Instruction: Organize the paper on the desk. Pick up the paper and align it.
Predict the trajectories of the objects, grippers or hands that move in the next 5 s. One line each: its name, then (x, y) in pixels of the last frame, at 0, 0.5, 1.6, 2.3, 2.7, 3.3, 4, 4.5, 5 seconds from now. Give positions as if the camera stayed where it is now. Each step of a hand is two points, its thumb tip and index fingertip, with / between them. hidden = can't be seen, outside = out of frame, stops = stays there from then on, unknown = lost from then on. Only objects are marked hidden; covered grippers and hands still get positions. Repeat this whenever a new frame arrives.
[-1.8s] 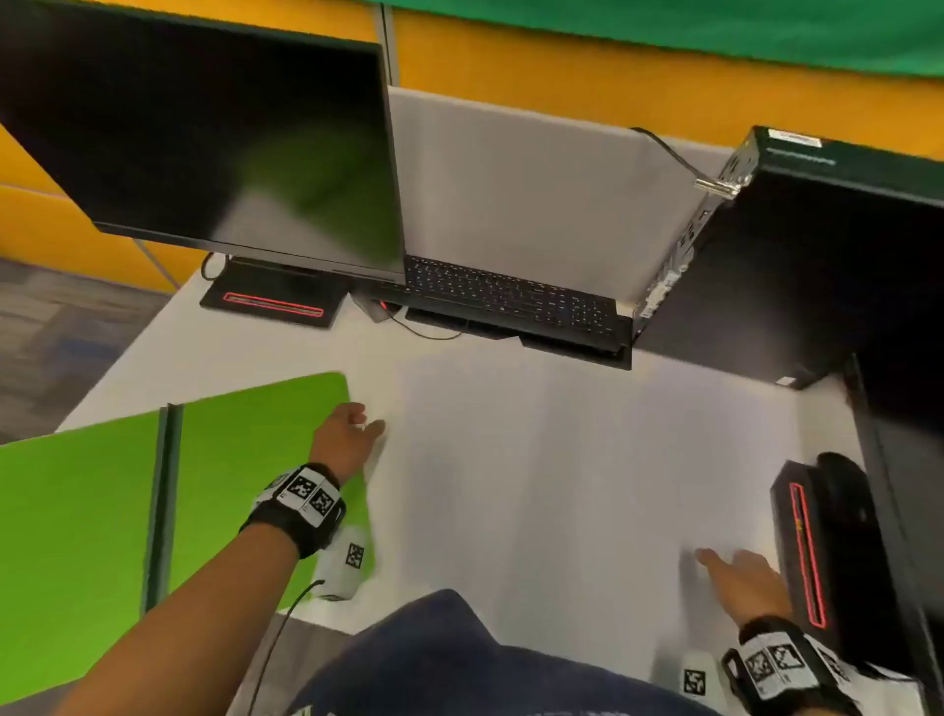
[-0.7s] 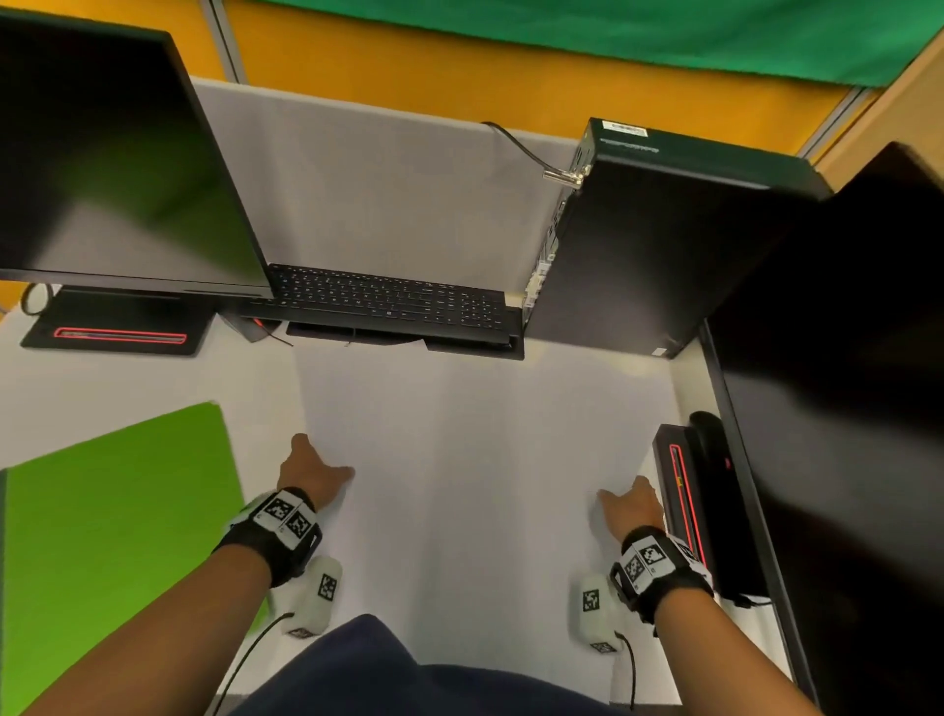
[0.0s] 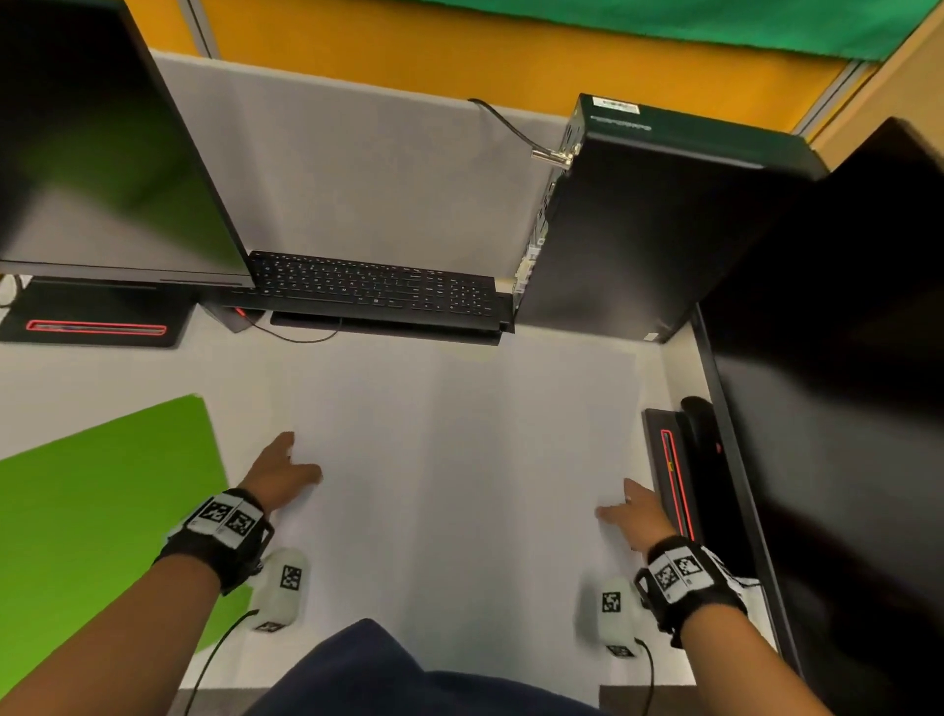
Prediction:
stack of white paper sheets: (457, 495) (460, 500) (458, 478) (466, 473) (465, 474) (470, 473) (480, 447) (514, 306) (523, 337)
left hand: (328, 477)/(308, 444) (348, 517)/(329, 465) (405, 462)/(366, 470) (420, 465)/(376, 451) (418, 463)/(372, 445) (408, 474)/(372, 444) (413, 469)/(396, 461) (418, 383)/(411, 354) (433, 400)/(412, 357)
right hand: (602, 513)/(600, 495) (581, 492)/(588, 476) (516, 487)/(555, 484) (507, 486)/(549, 485) (504, 485)/(544, 482) (491, 516)/(497, 507) (511, 525)/(513, 500) (545, 430)/(560, 399) (550, 431)/(584, 462)

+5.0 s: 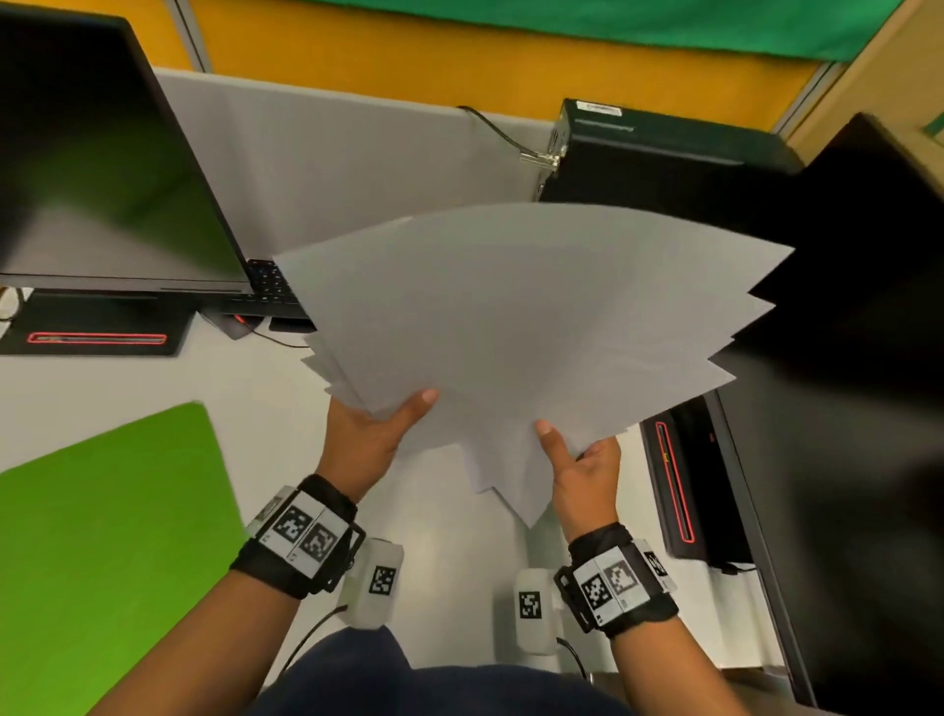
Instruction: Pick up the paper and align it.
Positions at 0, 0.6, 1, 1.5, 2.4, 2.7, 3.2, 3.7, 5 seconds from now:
stack of white paper sheets: (516, 332) (482, 366) (456, 312) (452, 384) (444, 396) (451, 402) (456, 400) (468, 383) (466, 411)
left hand: (431, 393)/(410, 353) (411, 376)/(389, 333) (385, 347)/(368, 314) (352, 359)/(358, 329) (322, 358)/(381, 348) (329, 380)/(385, 365) (318, 353)/(382, 342) (402, 360)/(394, 336) (393, 419)/(392, 384)
right hand: (546, 421)/(579, 449) (516, 401)/(553, 370) (533, 375)/(567, 336) (509, 418)/(547, 374) (507, 427)/(536, 378) (509, 433)/(537, 386) (527, 421)/(536, 377) (546, 406)/(550, 376) (527, 438)/(535, 413)

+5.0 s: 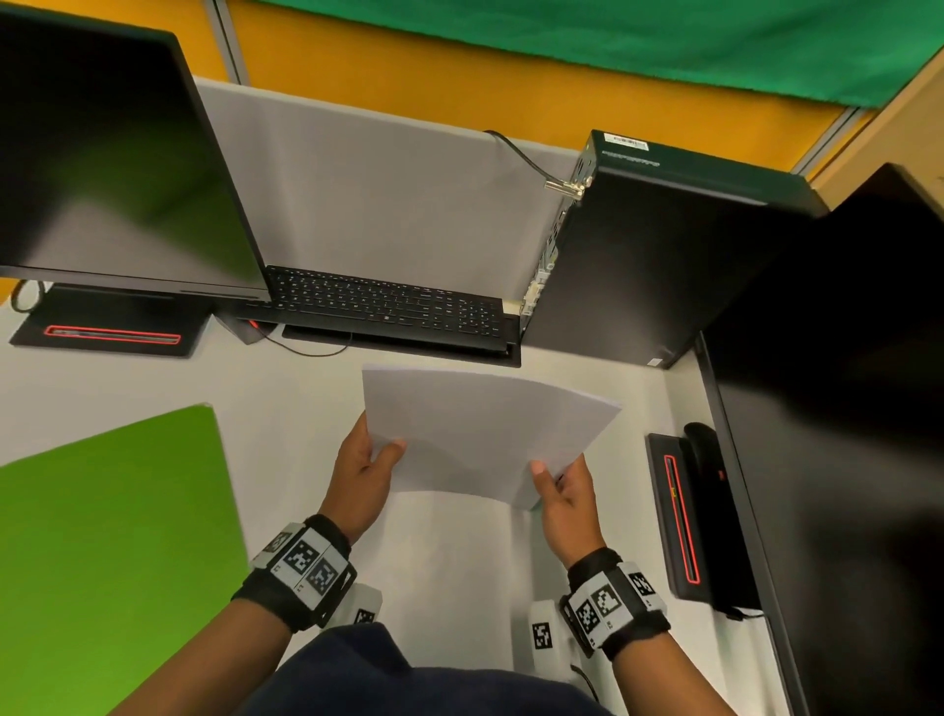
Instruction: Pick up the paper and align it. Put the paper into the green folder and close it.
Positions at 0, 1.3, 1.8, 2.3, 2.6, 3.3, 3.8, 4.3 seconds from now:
stack of white paper sheets: (476, 434) (126, 554) (90, 576) (96, 574) (90, 574) hidden hidden hidden
green folder: (111, 549) outside outside outside outside outside (3, 571) outside
left hand: (402, 438)/(404, 402) outside outside outside outside outside outside outside
right hand: (536, 465)/(545, 440) (200, 525)/(208, 504) (166, 541)/(188, 514) (177, 535)/(209, 511) (156, 539)/(200, 509) (223, 521)/(197, 530) (204, 525)/(190, 528) (154, 518)/(140, 508)

